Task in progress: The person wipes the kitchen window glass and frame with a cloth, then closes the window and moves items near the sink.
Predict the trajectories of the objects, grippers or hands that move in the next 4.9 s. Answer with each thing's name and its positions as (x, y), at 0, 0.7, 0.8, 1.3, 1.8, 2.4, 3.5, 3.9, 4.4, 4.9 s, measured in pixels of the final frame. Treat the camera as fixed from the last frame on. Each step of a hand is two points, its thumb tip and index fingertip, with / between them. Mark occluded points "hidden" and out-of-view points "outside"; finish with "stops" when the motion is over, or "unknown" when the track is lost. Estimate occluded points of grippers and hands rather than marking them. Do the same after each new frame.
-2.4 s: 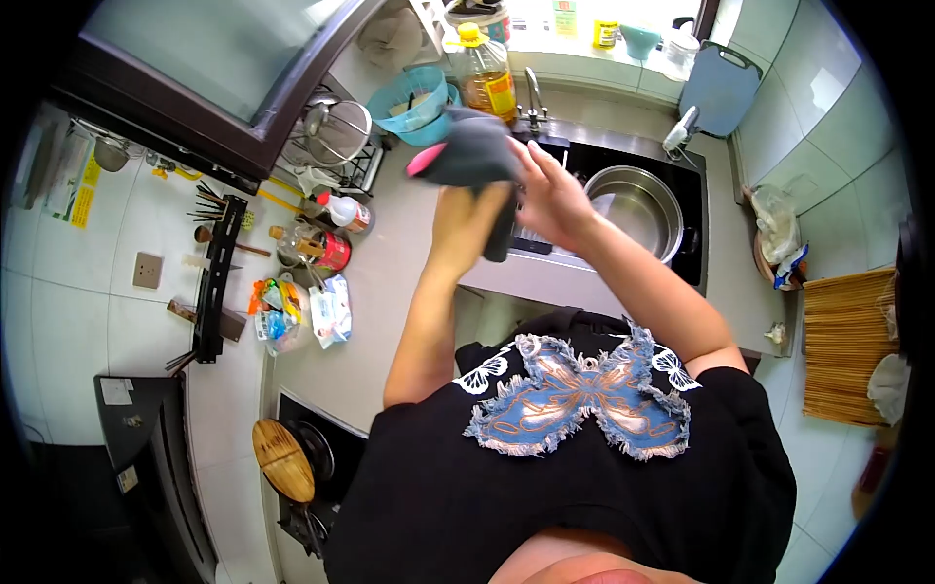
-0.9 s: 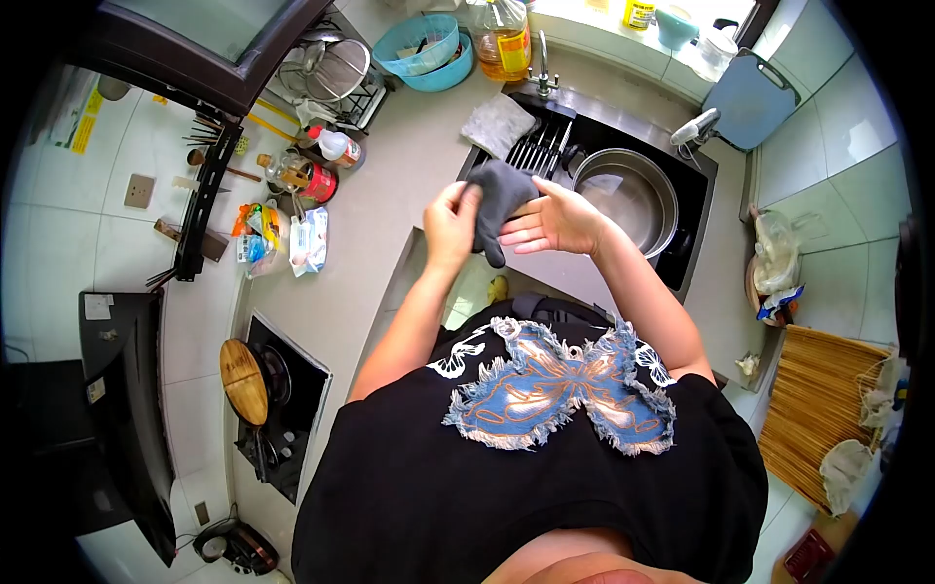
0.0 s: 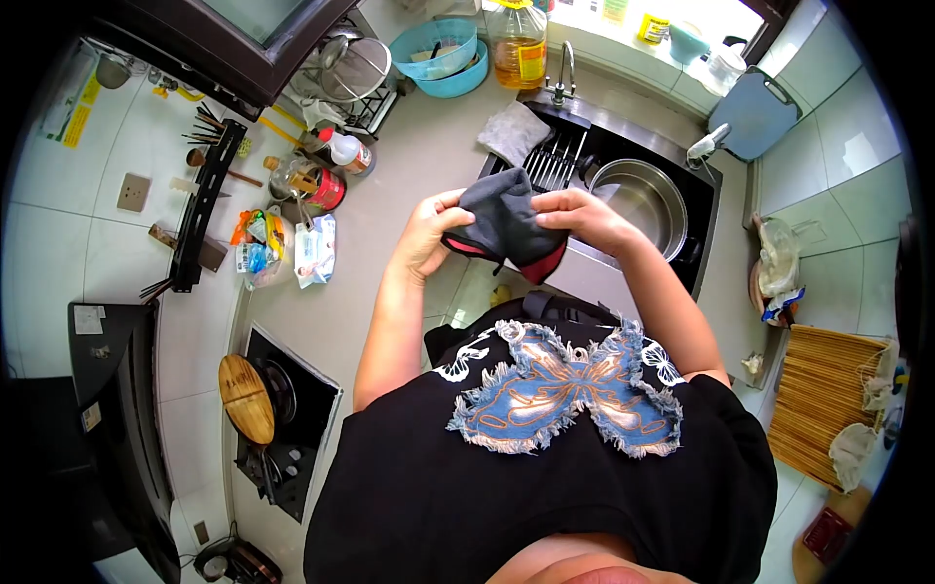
gray and pink cleaning cloth: (505, 223) (518, 164) (530, 172) (506, 181) (481, 140) (223, 7) outside outside outside hidden
brown-framed glass window sash: (234, 26) (234, 26) (234, 26) (234, 26) (234, 26) hidden outside outside outside hidden
left hand: (467, 215)/(480, 196) (536, 210)/(547, 182) (514, 197)/(519, 168) (501, 147)/(506, 150) (394, 38)/outside (206, 14)/(131, 44) (199, 15)/(141, 41) (201, 17)/(156, 30) (202, 16)/(145, 43) (206, 20)/(139, 55)
right hand: (538, 221)/(518, 209) (528, 171)/(525, 159) (538, 176)/(530, 156) (552, 134)/(552, 94) (474, 107)/(455, 93) (241, 27)/outside (305, 19)/outside outside outside unknown

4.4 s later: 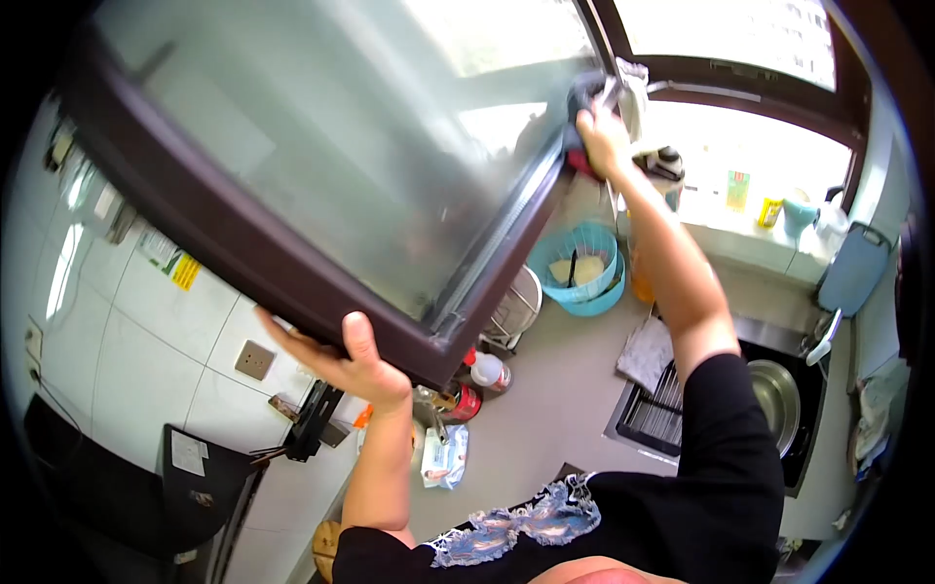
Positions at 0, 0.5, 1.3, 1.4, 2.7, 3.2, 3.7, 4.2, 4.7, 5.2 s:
gray and pink cleaning cloth: (583, 117) (385, 77) (199, 145) (375, 265) (271, 46) (515, 50) (603, 78) (389, 300) (584, 103) (596, 105)
brown-framed glass window sash: (351, 146) (357, 101) (357, 90) (356, 86) (350, 73) (357, 107) (366, 150) (375, 153) (365, 148) (367, 195)
left hand: (351, 314)/(264, 302) (358, 320)/(258, 316) (353, 321)/(269, 311) (354, 322)/(268, 311) (362, 331)/(277, 316) unknown
right hand: (579, 116)/(586, 105) (416, 89)/(389, 36) (234, 175)/(180, 118) (406, 295)/(351, 260) (300, 80)/(248, 17) unknown

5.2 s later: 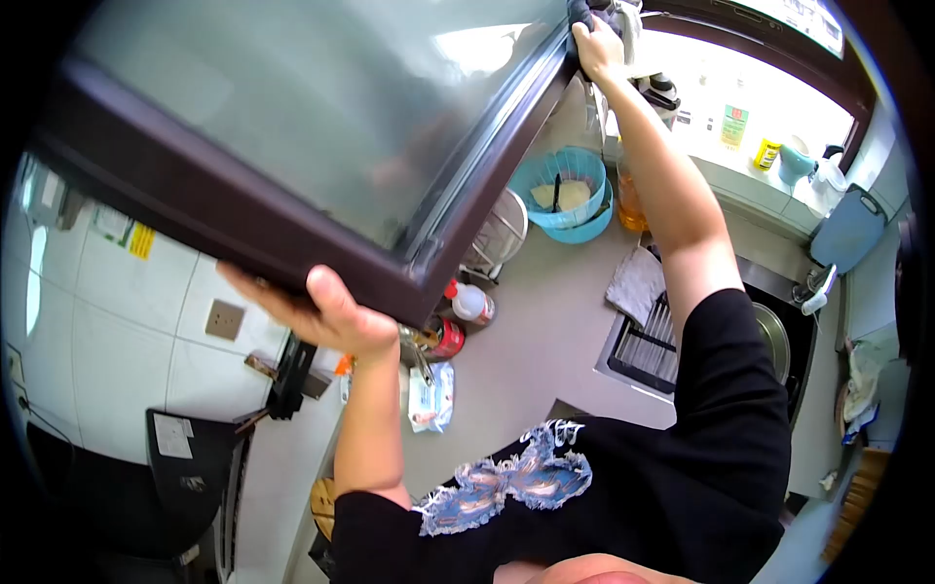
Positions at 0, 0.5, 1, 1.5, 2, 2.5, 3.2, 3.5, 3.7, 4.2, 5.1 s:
gray and pink cleaning cloth: (587, 20) (422, 262) (412, 253) (532, 28) (504, 11) (444, 119) (611, 36) (539, 150) (478, 292) (195, 305) (469, 299)
brown-framed glass window sash: (321, 109) (335, 152) (312, 115) (301, 109) (300, 103) (299, 53) (346, 90) (353, 173) (364, 192) (333, 248) (330, 166)
left hand: (317, 271)/(221, 259) (326, 266)/(220, 269) (321, 266)/(219, 268) (319, 278)/(223, 267) (313, 271)/(224, 265) (311, 274)/(231, 260) (313, 279)/(242, 252) (305, 288)/(243, 254) (303, 291)/(240, 263) (340, 361)/(317, 325) (341, 313)/(255, 283)
right hand: (575, 22)/(581, 18) (442, 320)/(425, 261) (418, 325)/(409, 258) (527, 8)/outside (495, 4)/outside (456, 200)/(434, 136) (602, 26)/(603, 12) (540, 157)/(547, 118) (492, 294)/(488, 245) (157, 252)/(73, 264) (454, 323)/(470, 259)

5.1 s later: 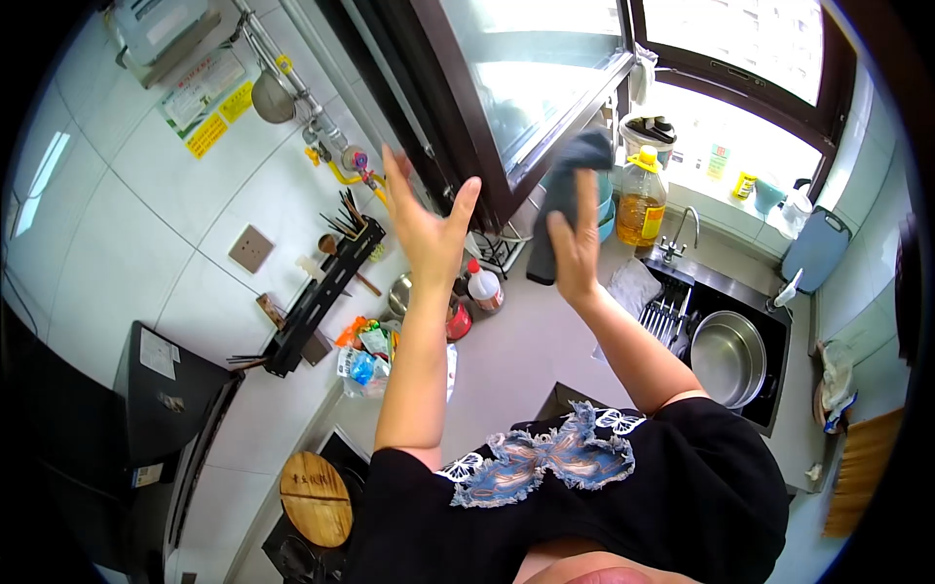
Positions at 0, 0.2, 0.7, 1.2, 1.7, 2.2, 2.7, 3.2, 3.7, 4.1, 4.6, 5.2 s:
gray and pink cleaning cloth: (567, 197) (514, 95) (581, 63) outside (612, 52) outside (622, 67) (570, 136) (600, 97) (611, 83) (558, 117) (536, 60)
brown-framed glass window sash: (519, 73) (508, 46) (500, 29) outside outside (487, 3) (526, 38) (502, 56) (506, 22) (501, 37) (497, 34) (509, 5)
left hand: (476, 181)/(386, 151) (480, 134)/(389, 124) (485, 136)/(398, 127) (481, 142)/(395, 137) (488, 138)/(409, 128) (477, 145)/(400, 139) (486, 143)/(421, 129) (487, 138)/(415, 127) (488, 141)/(406, 132) (488, 139)/(416, 131) (487, 139)/(408, 132) (484, 142)/(416, 133)
right hand: (550, 217)/(573, 167) (507, 127)/(509, 70) (566, 72)/(581, 48) outside (593, 58)/(613, 48) outside (619, 42)/(620, 36) (554, 171)/(564, 134) (589, 98)/(605, 85) (596, 88)/(607, 73) (549, 157)/(559, 110) (527, 97)/(525, 48)

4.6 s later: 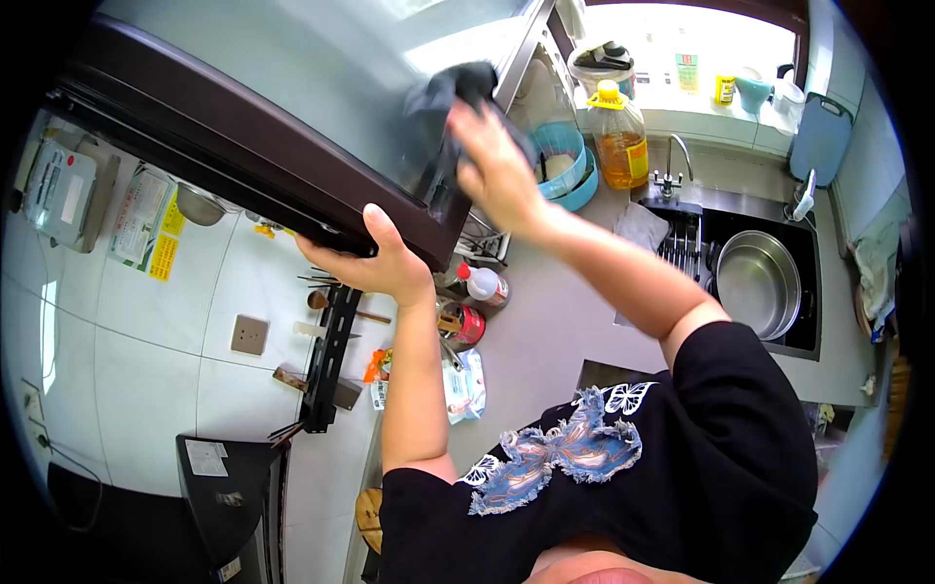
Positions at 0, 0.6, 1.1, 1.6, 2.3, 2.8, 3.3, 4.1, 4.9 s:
gray and pink cleaning cloth: (456, 117) (387, 77) (321, 21) (451, 15) (534, 28) (465, 263) (170, 90) hidden hidden
brown-framed glass window sash: (321, 80) (312, 47) (319, 38) (330, 69) (347, 114) (395, 115) (350, 24) (312, 9) (334, 22)
right hand: (465, 165)/(453, 110) (398, 123)/(365, 72) (312, 74)/(287, 21) unknown

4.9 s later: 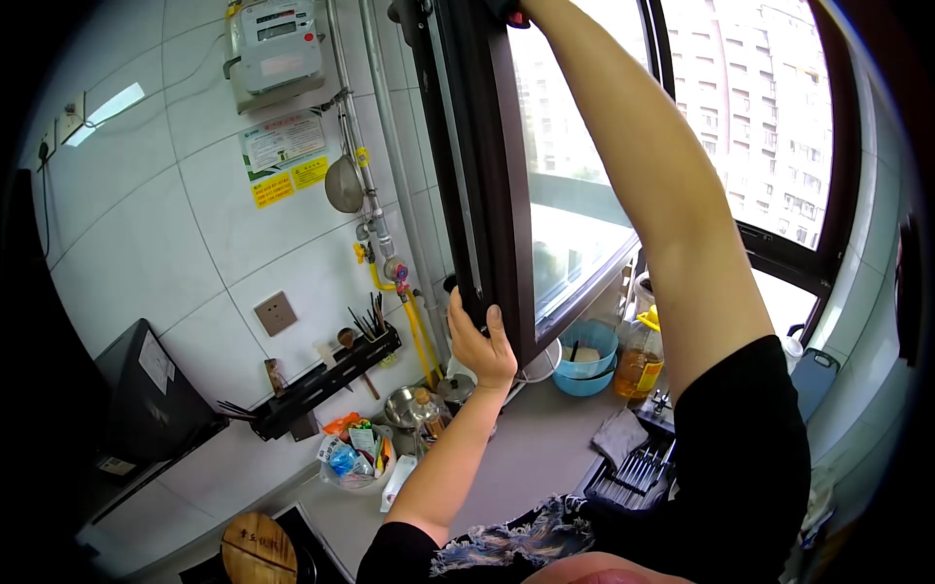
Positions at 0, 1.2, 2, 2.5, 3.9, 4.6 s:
gray and pink cleaning cloth: (508, 12) (640, 181) (572, 70) (645, 215) (656, 565) outside
brown-framed glass window sash: (555, 168) (553, 139) (543, 162) (552, 195) (561, 240) (561, 240)
left hand: (492, 306)/(460, 287) (488, 315)/(458, 290) (489, 312)/(453, 293) (479, 316)/(453, 293) (505, 488)/(509, 480) unknown
right hand: outside (635, 164)/(647, 162) (558, 16)/outside (643, 207)/(650, 198) (695, 550)/(675, 532) outside

